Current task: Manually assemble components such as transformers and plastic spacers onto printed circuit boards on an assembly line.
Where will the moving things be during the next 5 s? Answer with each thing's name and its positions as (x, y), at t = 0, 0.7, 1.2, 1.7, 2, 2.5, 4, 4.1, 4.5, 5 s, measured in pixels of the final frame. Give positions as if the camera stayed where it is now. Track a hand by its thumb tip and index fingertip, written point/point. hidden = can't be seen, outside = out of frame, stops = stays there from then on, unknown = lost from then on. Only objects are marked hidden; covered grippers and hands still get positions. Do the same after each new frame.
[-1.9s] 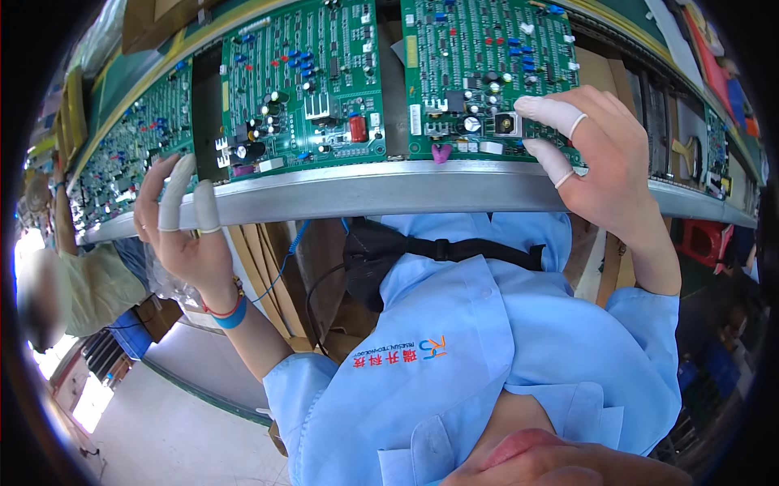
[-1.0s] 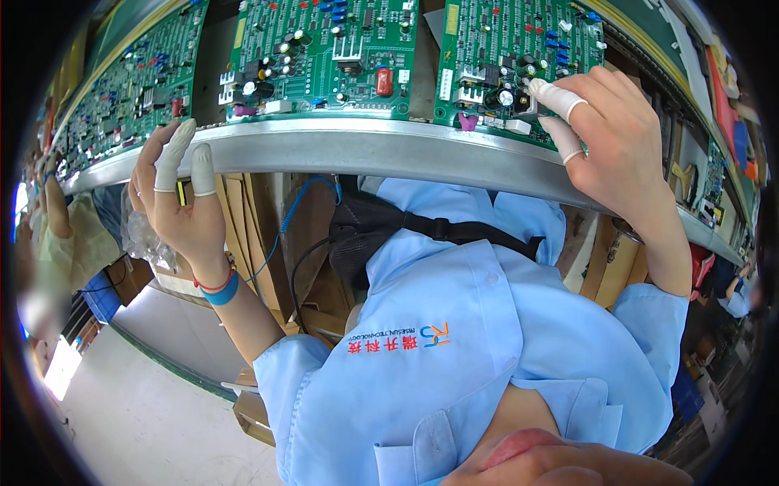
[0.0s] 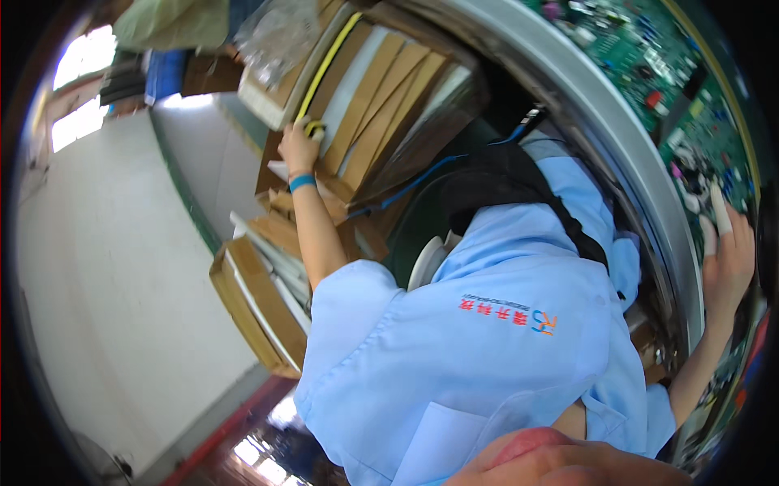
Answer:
yellow and black transformer: (313, 129) (297, 133) (302, 147) (560, 6) (732, 196) (716, 212) stops
yellow and black transformer: hidden hidden hidden hidden hidden hidden (311, 152) (305, 147) (271, 152) (423, 15)
silver heat sink with black transistor: hidden hidden hidden hidden hidden hidden hidden hidden (654, 66) (680, 40)
left hand: (309, 133)/(299, 124) (298, 133)/(295, 124) (297, 125)/(291, 118) outside (707, 195)/(748, 154) (690, 197)/(731, 200) (302, 154)/(300, 143) (302, 157)/(298, 145) (280, 146)/(268, 146) (405, 17)/outside

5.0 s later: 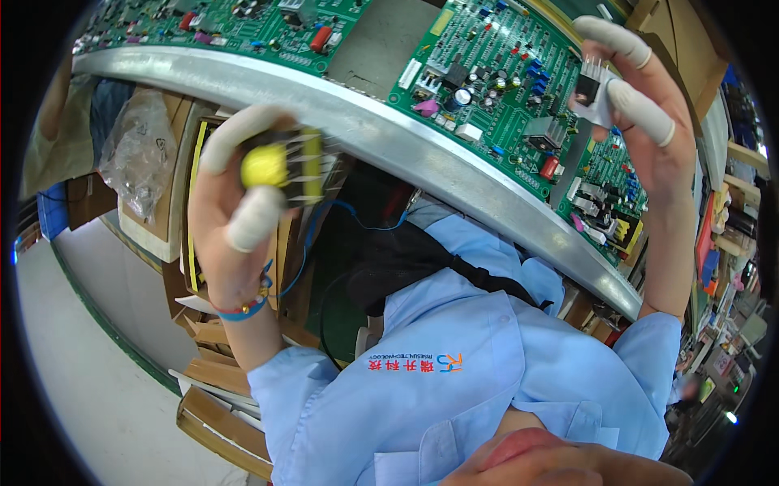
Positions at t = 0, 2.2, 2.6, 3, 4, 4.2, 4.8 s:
yellow and black transformer: (282, 168) (545, 143) (584, 187) hidden hidden hidden hidden
silver heat sink with black transistor: (592, 92) hidden (652, 226) (653, 256) (602, 232) stops
green circuit board: (499, 91) (518, 138) (564, 138) (621, 189) (628, 212) stops
green circuit board: (609, 194) (609, 194) (629, 210) (658, 239) (671, 249) stops
left hand: (264, 195)/(261, 105) (486, 106)/(558, 82) (543, 166)/(612, 150) (613, 229)/(655, 217) (566, 188)/(592, 151) (568, 187)/(594, 152) (571, 189)/(593, 164)
right hand: (622, 87)/(584, 32) (704, 243)/(682, 195) (674, 258)/(663, 212) (672, 285)/(678, 248) (622, 251)/(631, 228) (625, 247)/(633, 225) (627, 255)/(630, 230)

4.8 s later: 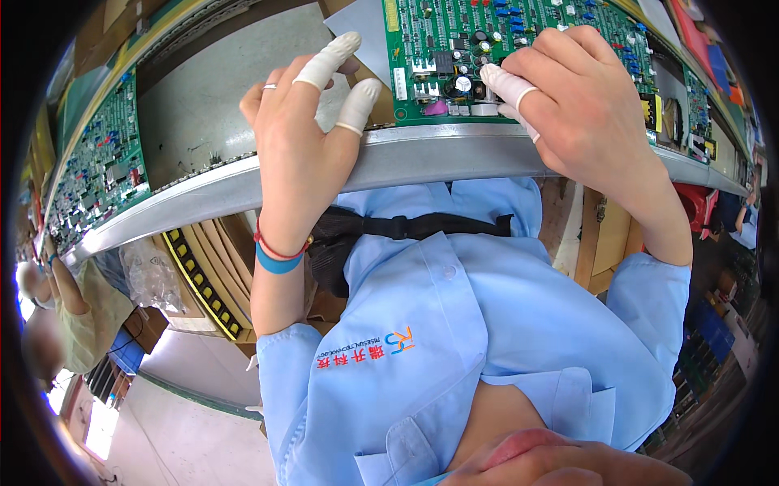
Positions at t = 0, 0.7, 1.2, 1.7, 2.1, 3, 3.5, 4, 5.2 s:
silver heat sink with black transistor: (489, 92) (489, 85) (654, 121) (654, 121) (654, 121) hidden hidden hidden hidden
green circuit board: (484, 51) (484, 51) (518, 42) (577, 54) (587, 55) (701, 120) stops
green circuit board: (631, 63) (631, 63) (641, 78) (677, 103) (685, 110) hidden hidden (733, 134) (733, 134)
green circuit board: (112, 148) (112, 148) (112, 148) (112, 148) (112, 148) (112, 148) (142, 131) (150, 138) (431, 44)
green circuit board: hidden hidden hidden hidden hidden (51, 257) (77, 190) (88, 178) (244, 60)
left hand: (366, 89)/(358, 45) (385, 75)/(349, 28) (432, 47)/(389, 20) (545, 73)/(494, 18) (582, 90)/(538, 27) (342, 64)/(345, 12) (88, 147)/(81, 151) (98, 143)/(89, 148) outside
right hand: (531, 103)/(494, 67) (532, 102)/(504, 59) (445, 184)/(413, 147) (524, 160)/(516, 113) (560, 159)/(557, 113) (666, 158)/(667, 136) (684, 168)/(687, 153) outside unknown

